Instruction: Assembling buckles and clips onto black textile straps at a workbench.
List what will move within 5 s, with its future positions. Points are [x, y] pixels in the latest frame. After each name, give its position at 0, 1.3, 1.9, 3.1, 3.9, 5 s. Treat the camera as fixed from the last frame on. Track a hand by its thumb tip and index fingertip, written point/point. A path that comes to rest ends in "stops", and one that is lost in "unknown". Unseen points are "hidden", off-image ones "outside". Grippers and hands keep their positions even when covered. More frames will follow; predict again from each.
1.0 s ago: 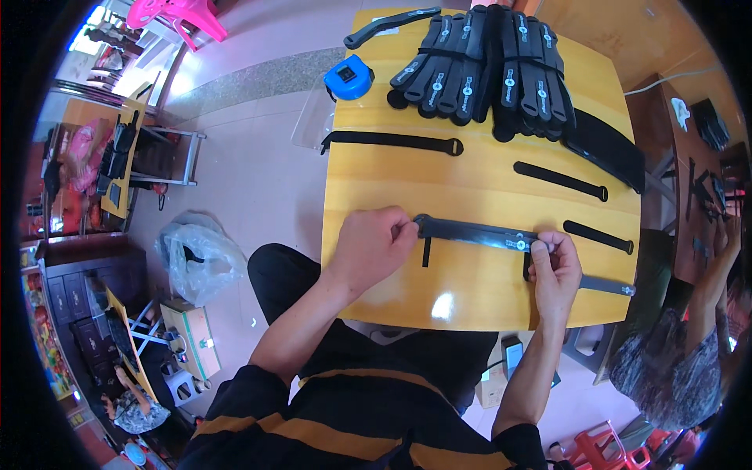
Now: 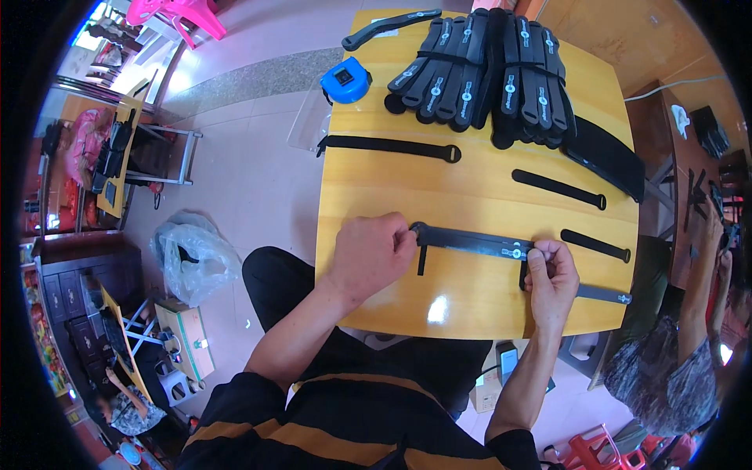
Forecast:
black strap with white logo: [476, 242] [473, 241] [469, 238] [468, 229] [478, 235] [479, 234]
left hand: [410, 234]/[400, 241] [408, 231]/[398, 237] [414, 225]/[405, 227] [408, 212]/[389, 226] [400, 200]/[393, 219] [452, 189]/[458, 179]
right hand: [533, 250]/[536, 247] [529, 247]/[532, 247] [498, 258]/[517, 243] [466, 263]/[518, 229] [398, 269]/[433, 218] [457, 277]/[501, 230]

